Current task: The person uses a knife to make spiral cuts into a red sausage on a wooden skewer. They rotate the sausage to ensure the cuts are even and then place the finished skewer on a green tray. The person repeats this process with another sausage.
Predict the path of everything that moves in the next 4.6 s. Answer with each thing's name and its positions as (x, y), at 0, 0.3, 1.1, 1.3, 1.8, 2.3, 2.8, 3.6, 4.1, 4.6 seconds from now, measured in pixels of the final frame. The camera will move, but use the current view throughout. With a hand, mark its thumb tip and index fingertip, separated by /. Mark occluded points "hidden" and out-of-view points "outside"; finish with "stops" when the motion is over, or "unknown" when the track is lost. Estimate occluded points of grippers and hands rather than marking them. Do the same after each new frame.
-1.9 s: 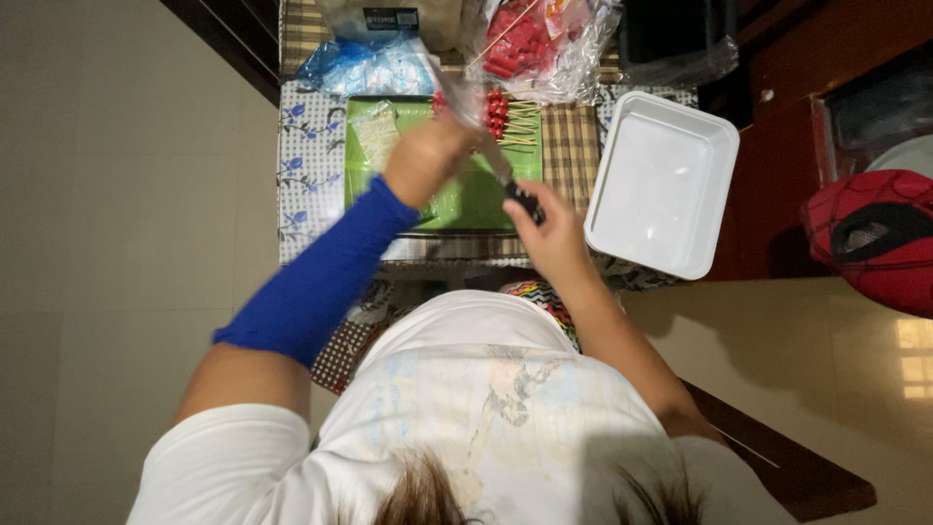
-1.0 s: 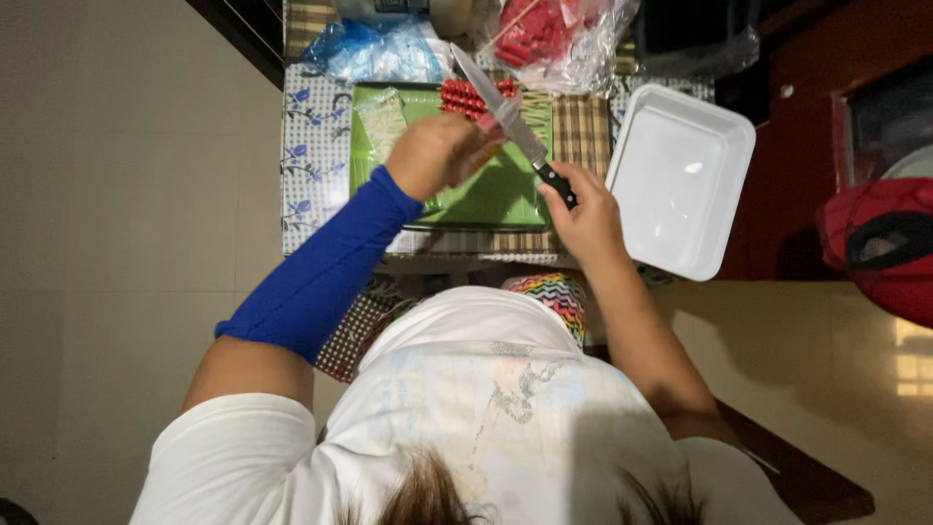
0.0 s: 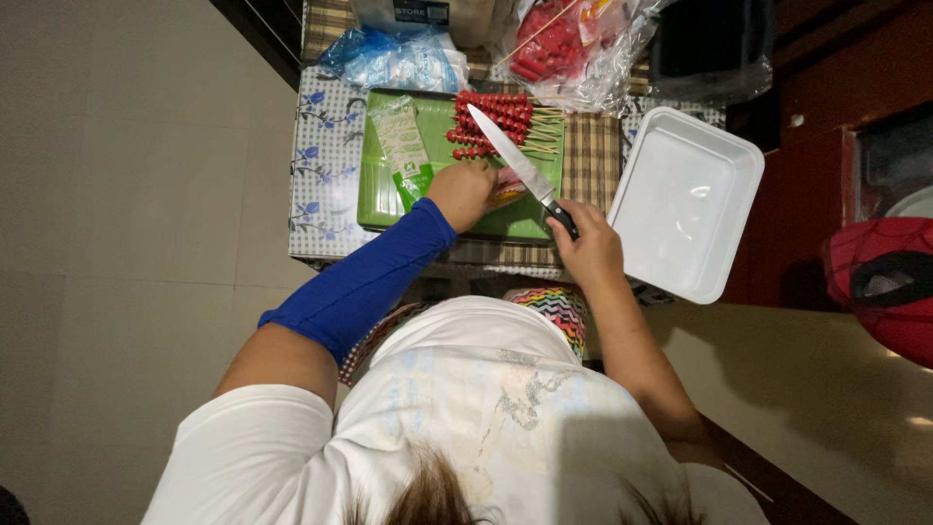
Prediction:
black-handled kitchen knife: (523, 169) (531, 172) (579, 92) (553, 100) (545, 115) (529, 116) (534, 125) (556, 139) (549, 133) (555, 147)
small packet of red sausages: (504, 188) (505, 192) (516, 162) (514, 170) (507, 197) (515, 194) (508, 201) (514, 193) (526, 201) (510, 201)
left hand: (491, 191)/(483, 186) (485, 196)/(484, 187) (511, 134)/(504, 148) (512, 144)/(505, 158) (501, 178)/(498, 178) (492, 178)/(490, 164) (487, 177)/(485, 173) (508, 172)/(505, 163) (513, 210)/(514, 182) (520, 136)/(522, 132)
right hand: (550, 221)/(560, 202) (562, 227)/(573, 210) (527, 162)/(561, 160) (515, 168)/(541, 172) (520, 196)/(534, 192) (519, 199)/(529, 191) (522, 200)/(532, 193) (535, 190)/(540, 185) (530, 196)/(536, 189) (530, 199)/(536, 197)

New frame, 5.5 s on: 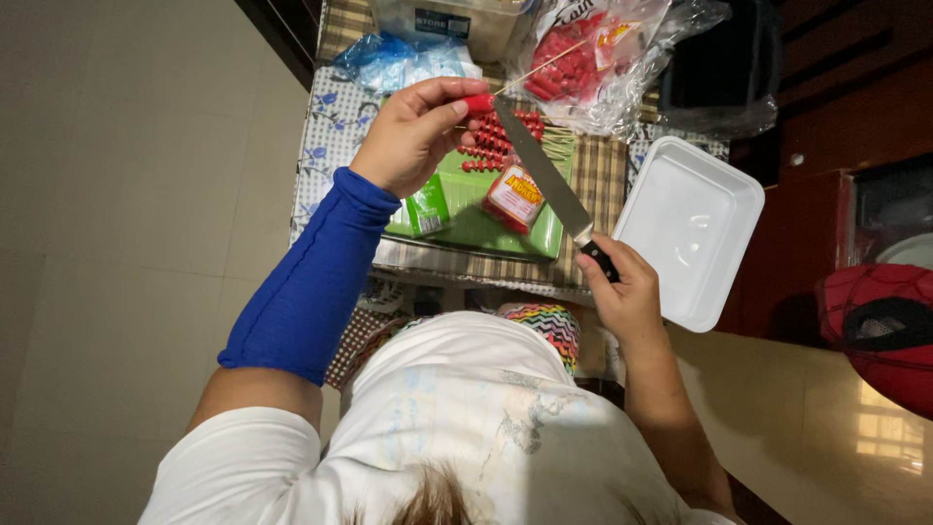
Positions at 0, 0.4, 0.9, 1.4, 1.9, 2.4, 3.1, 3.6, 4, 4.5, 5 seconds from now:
black-handled kitchen knife: (554, 190) (554, 196) (554, 203) (549, 200) (533, 165) (555, 159) (554, 127) (538, 129) (518, 120) (528, 123) (552, 115)
single red sausage: (475, 105) (476, 110) (476, 116) (468, 122) (483, 160) (522, 174) (514, 188) (512, 197) (502, 209) (505, 191) (512, 200)
left hand: (462, 105)/(480, 86) (462, 109)/(481, 92) (465, 116)/(483, 105) (467, 124)/(484, 115) (494, 163)/(503, 159) (511, 177)/(521, 168) (507, 204)/(520, 165) (514, 207)/(527, 177) (507, 202)/(510, 185) (500, 211)/(513, 173) (504, 218)/(512, 181)
right hand: (583, 258)/(593, 238) (580, 264)/(592, 242) (582, 266)/(592, 245) (580, 258)/(591, 238) (550, 230)/(559, 208) (528, 188)/(538, 161) (531, 182)/(532, 176) (524, 181)/(531, 175) (514, 180)/(520, 175) (506, 196)/(514, 177) (519, 184)/(521, 184)

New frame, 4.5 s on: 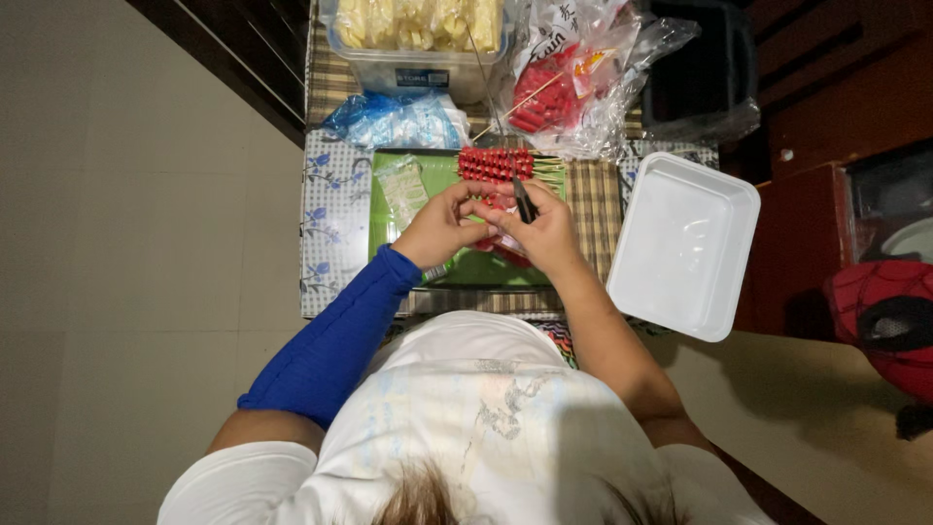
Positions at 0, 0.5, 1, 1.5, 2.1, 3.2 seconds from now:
black-handled kitchen knife: (506, 146) (529, 134) (515, 120) (501, 130) (514, 116) (597, 81)
single red sausage: (493, 211) (501, 220) (492, 223) (489, 222) (501, 218) (450, 231)
left hand: (491, 231)/(499, 193) (495, 238)/(499, 201) (488, 252)/(496, 216) (499, 237)/(497, 222) (510, 236)/(511, 229) (460, 245)/(458, 237)
right hand: (494, 217)/(499, 198) (506, 203)/(508, 203) (499, 199)/(503, 201) (499, 205)/(503, 210) (511, 190)/(516, 196) (580, 110)/(587, 106)

